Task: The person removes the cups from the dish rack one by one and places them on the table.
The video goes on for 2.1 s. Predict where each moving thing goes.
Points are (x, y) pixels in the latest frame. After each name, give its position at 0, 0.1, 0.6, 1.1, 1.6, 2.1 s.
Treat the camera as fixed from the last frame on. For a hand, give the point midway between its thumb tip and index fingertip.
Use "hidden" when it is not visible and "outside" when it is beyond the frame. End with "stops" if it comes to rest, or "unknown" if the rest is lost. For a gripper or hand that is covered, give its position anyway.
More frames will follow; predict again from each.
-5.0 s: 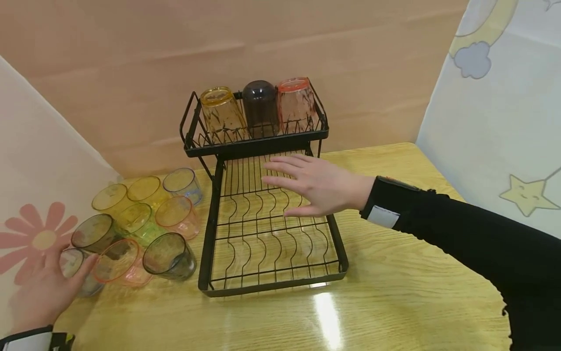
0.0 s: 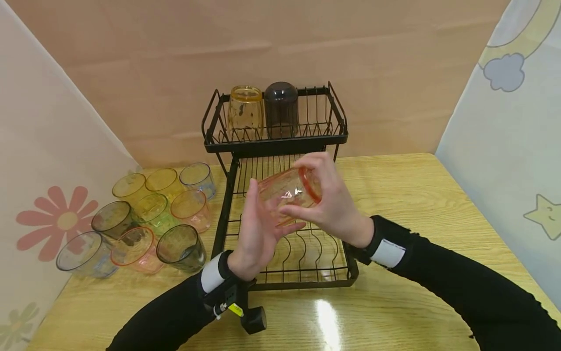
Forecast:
pink translucent cup: (289, 193) (286, 200) (252, 227) (187, 270) (166, 289) (173, 283)
left hand: (268, 178) (268, 183) (237, 205) (182, 243) (180, 279) (188, 278)
right hand: (292, 186) (286, 195) (281, 208) (285, 207) (283, 192) (278, 151)

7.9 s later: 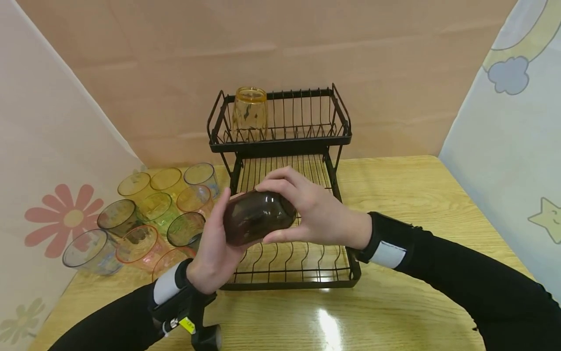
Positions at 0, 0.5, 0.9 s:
dark smoky rounded cup: (259, 216) (188, 251) (122, 276)
left hand: (243, 193) (173, 226) (113, 251)
right hand: (263, 218) (256, 198) (254, 166)

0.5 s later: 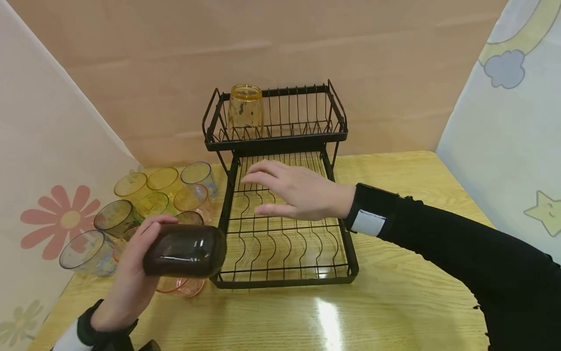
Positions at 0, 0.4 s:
dark smoky rounded cup: (184, 251) (119, 276)
left hand: (169, 225) (109, 251)
right hand: (251, 196) (249, 164)

